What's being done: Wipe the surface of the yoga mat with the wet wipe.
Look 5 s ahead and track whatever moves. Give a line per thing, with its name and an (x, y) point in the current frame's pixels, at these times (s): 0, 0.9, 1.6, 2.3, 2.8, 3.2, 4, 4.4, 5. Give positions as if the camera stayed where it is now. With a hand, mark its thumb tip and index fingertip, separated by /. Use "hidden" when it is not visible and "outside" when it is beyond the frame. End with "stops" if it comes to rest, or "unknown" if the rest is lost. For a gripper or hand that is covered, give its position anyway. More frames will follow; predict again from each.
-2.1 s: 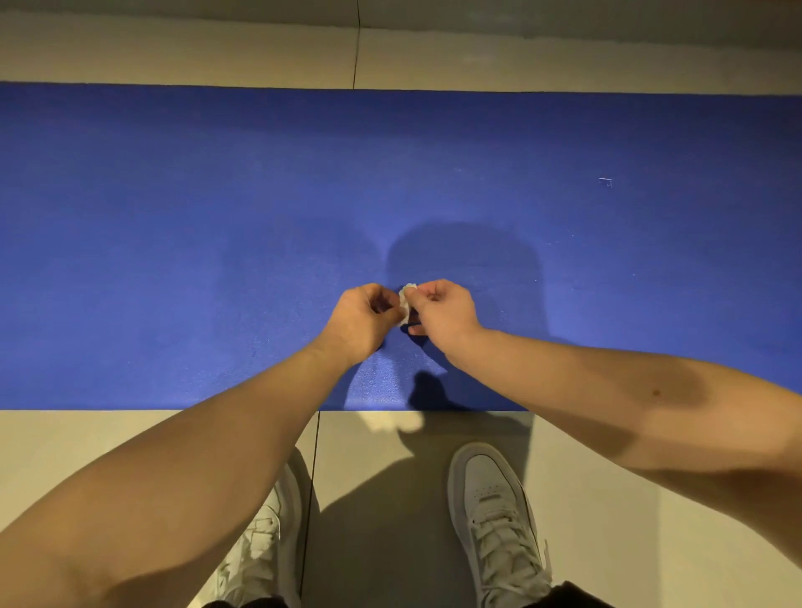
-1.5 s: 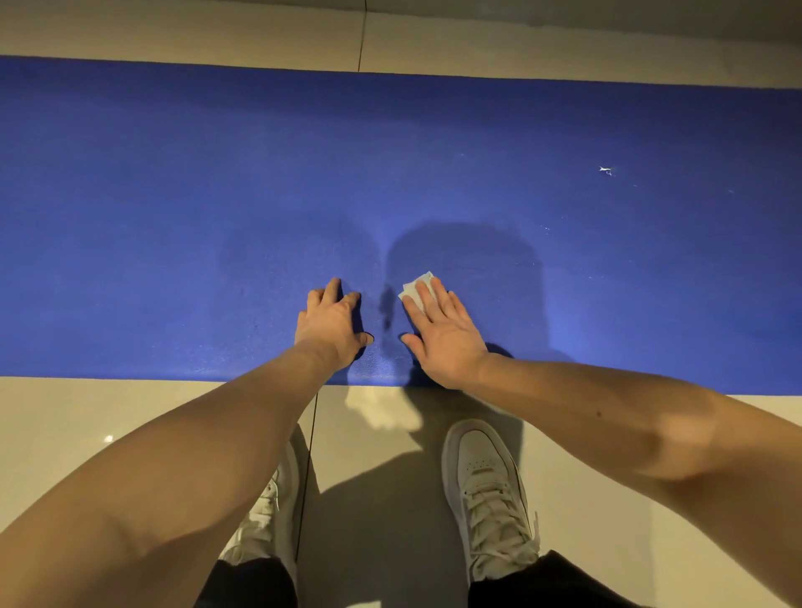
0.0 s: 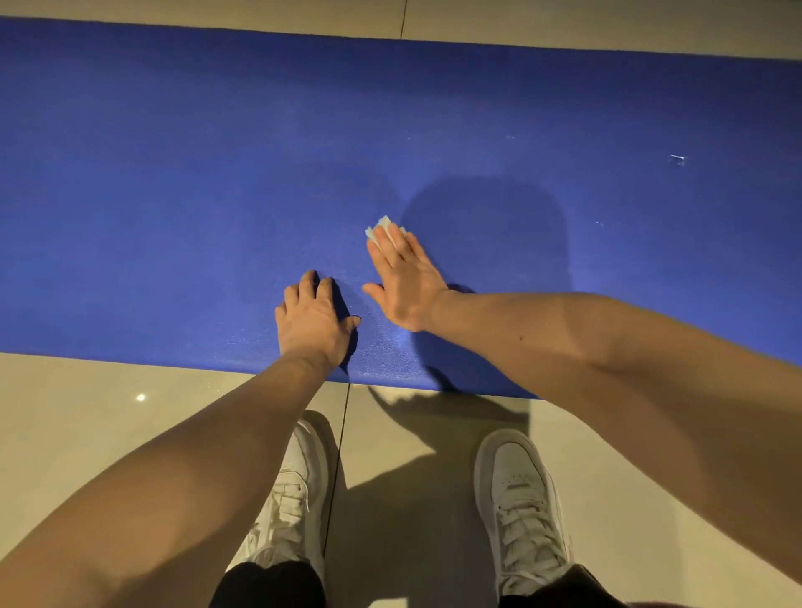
white wet wipe: (383, 231) (499, 240) (558, 283) (556, 327) (553, 337) (496, 338) (536, 273) (475, 270) (478, 232)
left hand: (354, 314)/(325, 280) (395, 321)/(370, 282) (420, 338)/(397, 292) (423, 344)/(405, 301) (423, 345)/(405, 304) (425, 346)/(405, 305) (423, 321)/(404, 280) (427, 306)/(408, 265) (429, 275)/(414, 237)
right hand: (370, 282)/(379, 235) (465, 283)/(493, 241) (504, 320)/(547, 285) (497, 366)/(540, 326) (530, 388)/(547, 343) (473, 395)/(488, 345) (512, 321)/(533, 275) (473, 324)/(477, 274) (471, 286)/(479, 239)

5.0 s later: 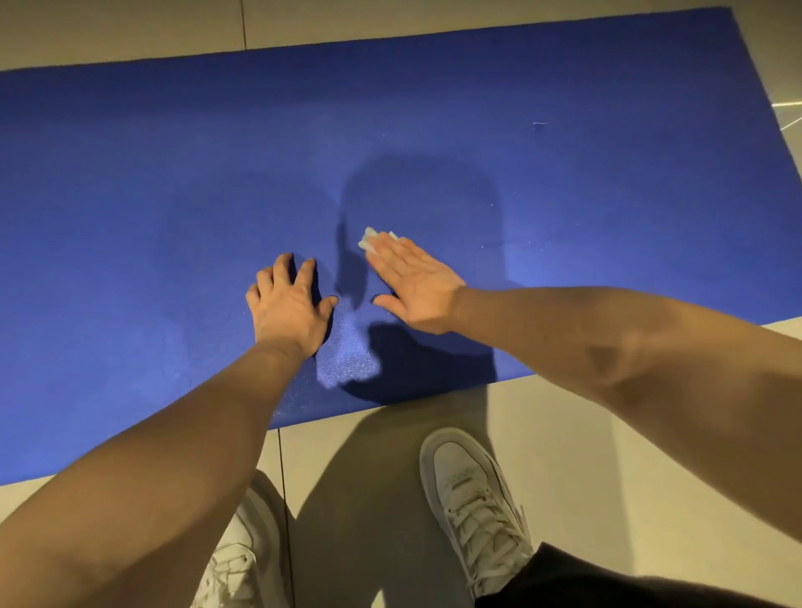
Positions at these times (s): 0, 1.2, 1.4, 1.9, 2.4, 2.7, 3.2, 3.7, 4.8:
white wet wipe: (371, 239) (344, 182) (396, 140) (373, 115) (344, 108) (367, 104) (349, 79) (307, 76) (395, 32)
left hand: (332, 295)/(307, 259) (318, 239)/(294, 205) (310, 234)/(284, 200) (302, 219)/(273, 185) (294, 206)/(265, 172) (292, 199)/(260, 166) (296, 183)/(261, 148) (298, 181)/(260, 142) (297, 181)/(261, 141)
right hand: (378, 295)/(373, 245) (348, 233)/(345, 186) (374, 186)/(396, 143) (353, 163)/(371, 117) (340, 156)/(345, 114) (328, 148)/(356, 117) (333, 114)/(348, 82) (297, 122)/(303, 88) (355, 59)/(392, 44)

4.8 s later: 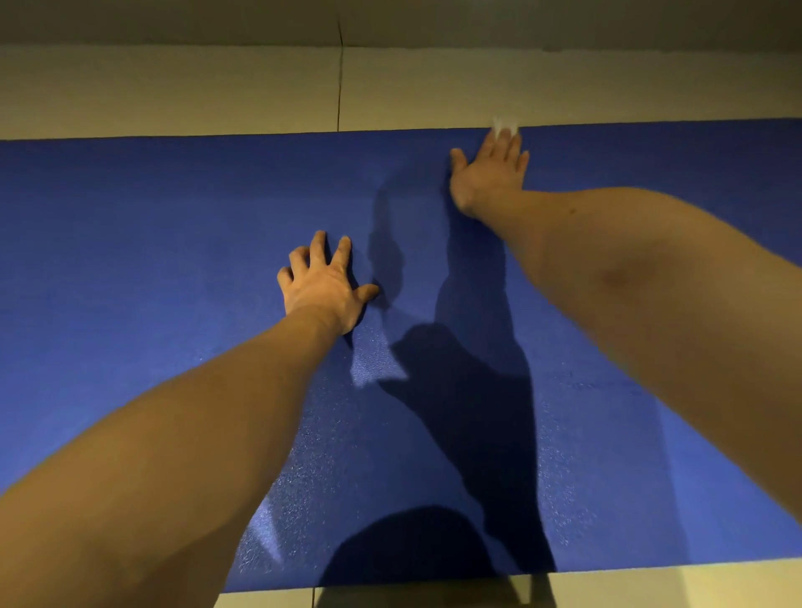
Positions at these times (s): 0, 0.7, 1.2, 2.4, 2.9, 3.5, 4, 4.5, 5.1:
white wet wipe: (505, 128) (496, 177) (532, 201) (527, 287) (541, 305) (546, 341) (505, 395) (480, 447) (501, 477)
left hand: (376, 282)/(342, 233) (376, 282)/(343, 235) (395, 320)/(358, 271) (405, 373)/(375, 320) (413, 400)/(385, 344) (418, 437)/(389, 380) (418, 472)/(389, 412) (419, 501)/(392, 441) (427, 533)/(400, 469)
right hand: (455, 153)/(497, 136) (448, 216)/(486, 189) (479, 241)/(521, 211) (475, 330)/(512, 292) (495, 359)/(533, 314) (507, 400)/(541, 350) (478, 464)/(505, 403) (456, 526)/(481, 453) (472, 556)/(500, 483)

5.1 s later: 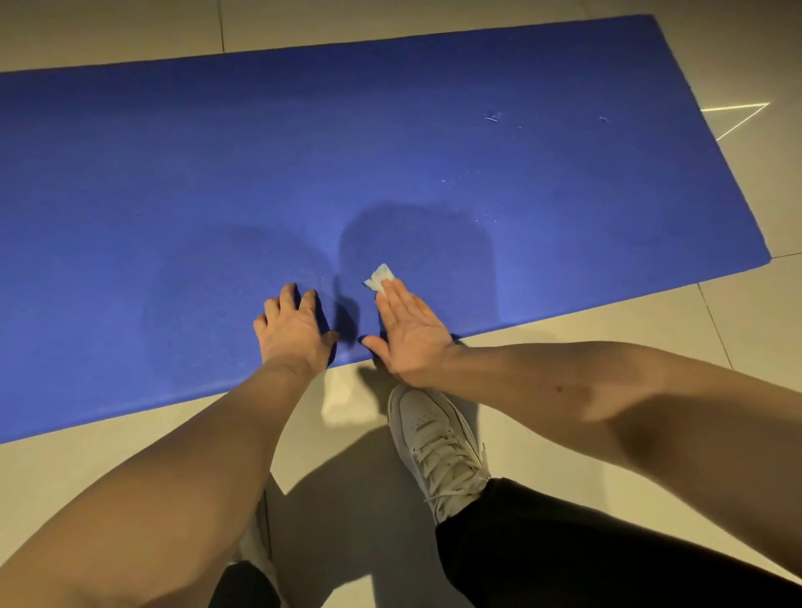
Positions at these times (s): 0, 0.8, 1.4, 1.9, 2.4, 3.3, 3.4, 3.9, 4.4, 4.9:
white wet wipe: (381, 278) (442, 306) (426, 311) (353, 338) (443, 300) (392, 298) (393, 294) (413, 279) (451, 261) (463, 263)
left hand: (334, 330)/(308, 291) (349, 344)/(326, 301) (347, 347)/(327, 306) (341, 350)/(325, 304) (336, 348)/(322, 301) (384, 297)/(377, 302) (384, 294)/(374, 304) (408, 291)/(408, 294) (400, 286)/(391, 272) (406, 294)/(395, 282)
right hand: (367, 334)/(384, 288) (465, 350)/(449, 317) (448, 358)/(433, 324) (393, 370)/(365, 347) (465, 341)/(451, 314) (398, 296)/(413, 293) (405, 289)/(426, 286) (410, 275)/(414, 270) (455, 248)/(461, 243) (476, 258)/(476, 262)

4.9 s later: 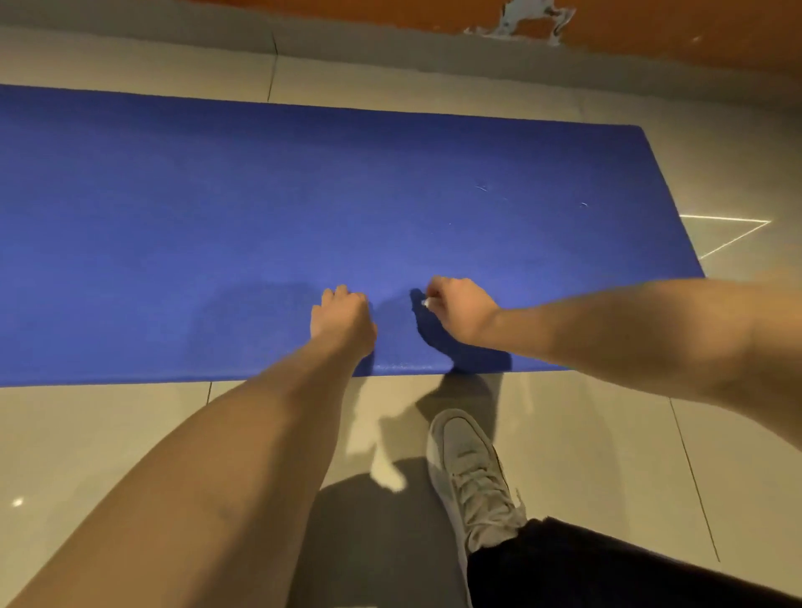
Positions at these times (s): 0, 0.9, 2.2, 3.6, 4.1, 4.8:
white wet wipe: (425, 302) (409, 330) (385, 318) (453, 247) (429, 233) (441, 210)
left hand: (365, 320)/(360, 309) (374, 341)/(356, 296) (358, 320)/(345, 292) (355, 288)/(338, 260) (357, 274)/(339, 245) (352, 255)/(335, 230)
right hand: (436, 300)/(437, 304) (404, 374)/(400, 348) (382, 364)/(376, 328) (424, 270)/(441, 243) (408, 262)/(415, 233) (413, 232)/(431, 207)

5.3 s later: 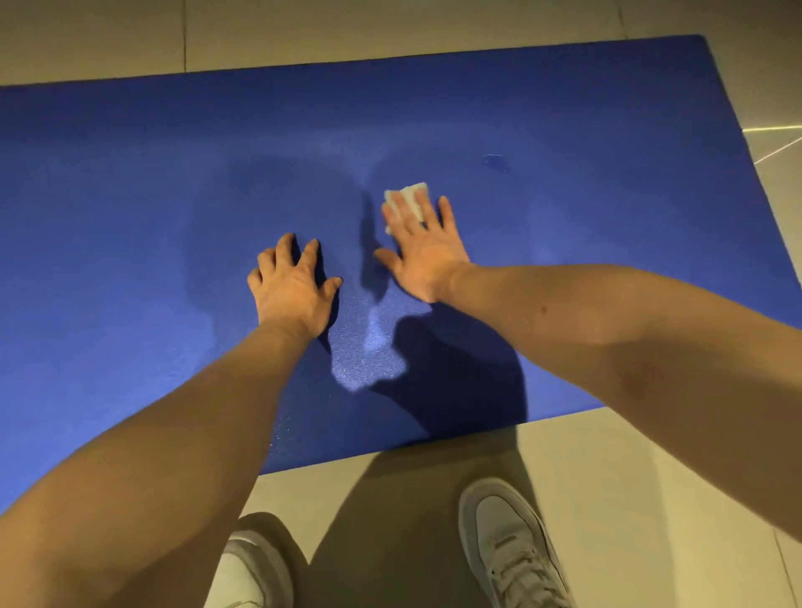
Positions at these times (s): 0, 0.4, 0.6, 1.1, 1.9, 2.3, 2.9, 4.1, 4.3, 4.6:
white wet wipe: (406, 204) (356, 210) (390, 183) (375, 207) (386, 271) (399, 298) (381, 228) (377, 178) (428, 142) (358, 162)
left hand: (336, 276)/(309, 240) (333, 267)/(305, 231) (333, 267)/(306, 228) (332, 266)/(306, 228) (363, 278)/(350, 260) (371, 299)/(371, 303) (381, 262)/(376, 282) (340, 229)/(311, 174) (340, 230)/(312, 176) (333, 204)/(300, 169)
right hand: (380, 250)/(389, 204) (336, 258)/(347, 211) (372, 227)/(380, 180) (359, 253)/(366, 207) (399, 271)/(386, 268) (404, 286)/(412, 273) (387, 236)/(377, 234) (369, 219)/(365, 177) (405, 170)/(427, 134) (351, 198)/(350, 158)

